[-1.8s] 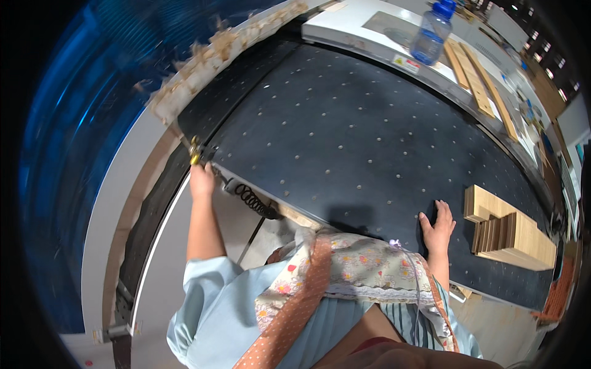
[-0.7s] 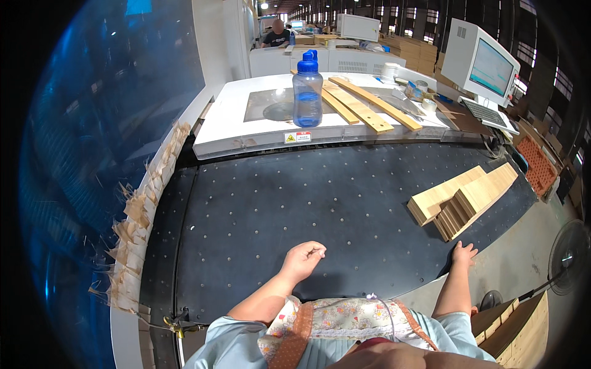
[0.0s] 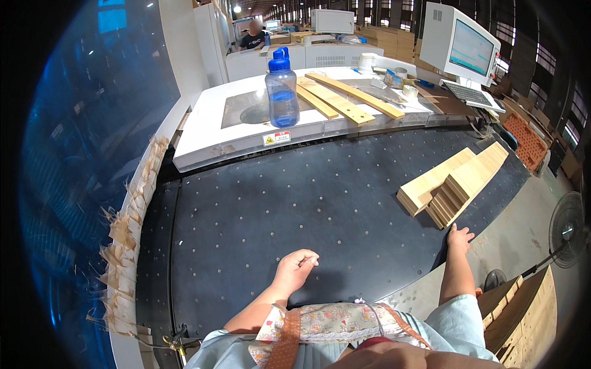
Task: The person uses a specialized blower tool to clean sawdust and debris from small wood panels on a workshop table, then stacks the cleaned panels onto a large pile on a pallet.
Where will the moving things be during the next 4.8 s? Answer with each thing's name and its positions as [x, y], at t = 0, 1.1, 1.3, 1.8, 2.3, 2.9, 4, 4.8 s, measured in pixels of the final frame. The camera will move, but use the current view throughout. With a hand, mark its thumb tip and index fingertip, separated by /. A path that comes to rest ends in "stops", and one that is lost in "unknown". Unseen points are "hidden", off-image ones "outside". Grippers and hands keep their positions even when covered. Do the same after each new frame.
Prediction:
left hand: [314, 259]/[316, 257] [315, 259]/[318, 257] [316, 261]/[319, 259] [316, 261]/[318, 261] [317, 262]/[320, 263] [309, 265]/[312, 263] [299, 253]/[296, 249] [303, 249]/[297, 246]

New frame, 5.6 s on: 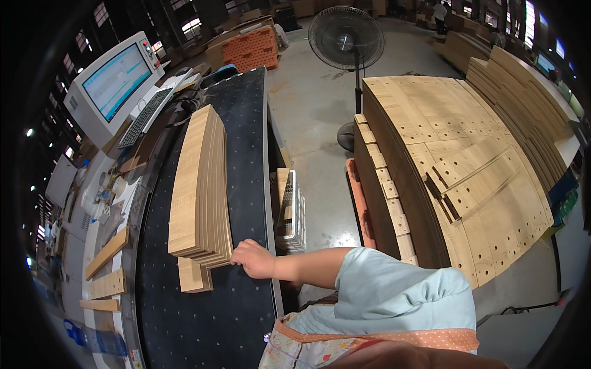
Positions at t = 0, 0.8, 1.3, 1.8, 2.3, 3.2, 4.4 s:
right hand: [242, 262]/[234, 262] [247, 253]/[243, 255] [244, 248]/[243, 249] [233, 245]/[246, 250] [242, 247]/[245, 247] [244, 251]/[240, 252] [256, 248]/[253, 249]

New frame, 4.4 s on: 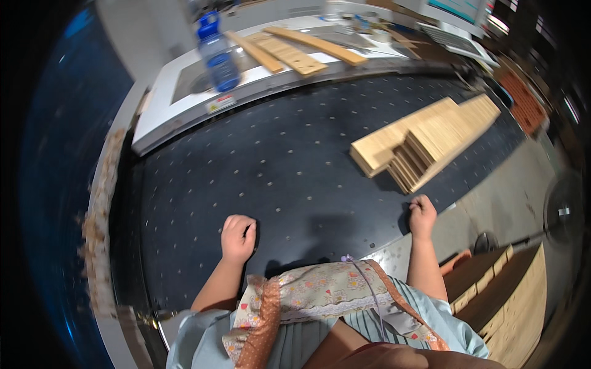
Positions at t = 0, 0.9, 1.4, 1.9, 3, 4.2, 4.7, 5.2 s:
wood panel with drilled holes: hidden hidden hidden hidden [246, 112] [238, 204] [222, 232] [207, 236]
plain wood panel: [404, 130] [404, 130] [404, 130] [404, 130] [404, 130] [404, 126] [338, 125] [213, 141]
left hand: [252, 225]/[251, 224] [251, 223]/[251, 222] [254, 225]/[253, 224] [251, 224]/[250, 224] [215, 139]/[201, 132] [175, 240]/[168, 233] [192, 271]/[176, 261] [197, 273]/[180, 261]
right hand: [415, 206]/[413, 204] [452, 171]/[453, 172] [452, 173]/[453, 166] [453, 170]/[456, 168] [442, 208]/[454, 201] [379, 162]/[362, 138] [285, 157]/[271, 132] [232, 157]/[228, 141]

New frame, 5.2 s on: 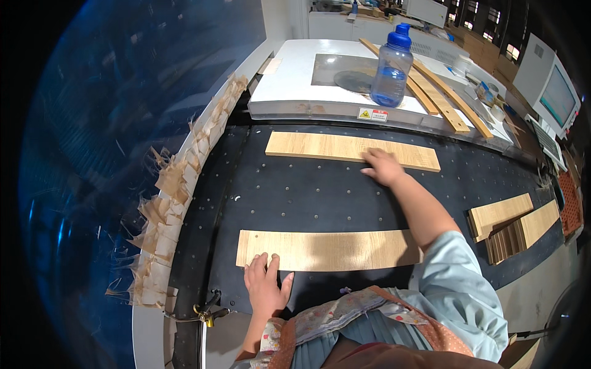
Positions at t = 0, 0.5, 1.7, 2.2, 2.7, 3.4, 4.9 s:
wood panel with drilled holes: [334, 250] [334, 250] [334, 250] [334, 250] [334, 250] [359, 251] [340, 177]
plain wood panel: [356, 149] [330, 135] [312, 129] [313, 128] [313, 127] [283, 141] [283, 141]
left hand: [289, 277]/[275, 258] [268, 288]/[257, 269] [269, 292]/[257, 278] unknown
right hand: [363, 172]/[363, 154] [362, 147]/[367, 145] [342, 136]/[353, 131] [342, 137]/[353, 130] [342, 134]/[346, 132] [361, 269]/[350, 226] [354, 166]/[350, 165]

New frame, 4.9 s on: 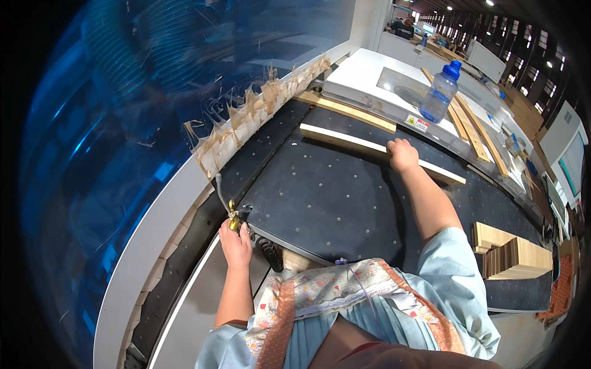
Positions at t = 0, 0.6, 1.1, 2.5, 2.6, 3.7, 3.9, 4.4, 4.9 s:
yellow air blow gun: [234, 220] [272, 257] [305, 241] [293, 188] [292, 188] [298, 171] [300, 168] [312, 193] [364, 197]
wood panel with drilled holes: [383, 153] [416, 147] [384, 168] [385, 163] [385, 163] [386, 164] [387, 165] [385, 164] [401, 117]
left hand: [245, 228]/[234, 217] [266, 268]/[251, 265] [295, 251]/[280, 247] [287, 194]/[273, 196] [286, 194]/[273, 196] [292, 178]/[279, 183] [292, 177]/[279, 181] [305, 198]/[292, 201] [350, 208]/[338, 204]
right hand: [393, 154]/[391, 153] [421, 144]/[417, 143] [383, 166]/[379, 159] [379, 168]/[383, 152] [379, 169]/[382, 152] [377, 169]/[382, 154] [377, 169]/[382, 154] [377, 169]/[382, 154] [402, 126]/[411, 119]

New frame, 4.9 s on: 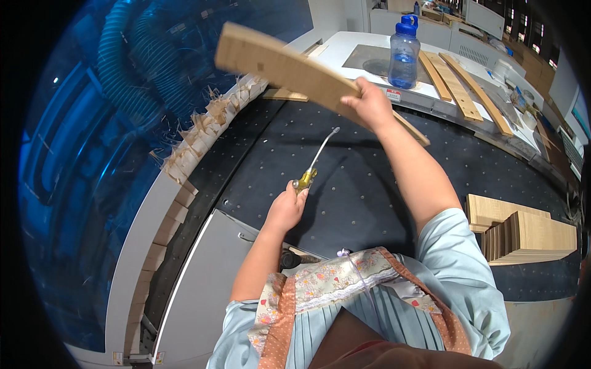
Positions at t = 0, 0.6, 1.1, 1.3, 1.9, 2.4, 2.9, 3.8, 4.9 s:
yellow air blow gun: [306, 179] [297, 176] [293, 173] [284, 173] [288, 184] [292, 187] [293, 187] [266, 242] [213, 212]
wood panel with drilled holes: [337, 92] [391, 102] [393, 103] [392, 104] [393, 104] [393, 102] [393, 102] [426, 54] [407, 82]
left hand: [305, 191]/[296, 189] [297, 186]/[285, 183] [292, 182]/[280, 180] [285, 181]/[274, 182] [286, 191]/[277, 191] [292, 195]/[280, 194] [292, 195]/[281, 193] [252, 243]/[250, 238] [227, 229]/[214, 223]
right hand: [344, 100]/[355, 90] [383, 105]/[391, 97] [385, 108]/[391, 99] [384, 109]/[390, 100] [386, 107]/[392, 100] [384, 107]/[390, 100] [384, 107]/[390, 100] [421, 43]/[424, 36] [411, 73]/[415, 65]

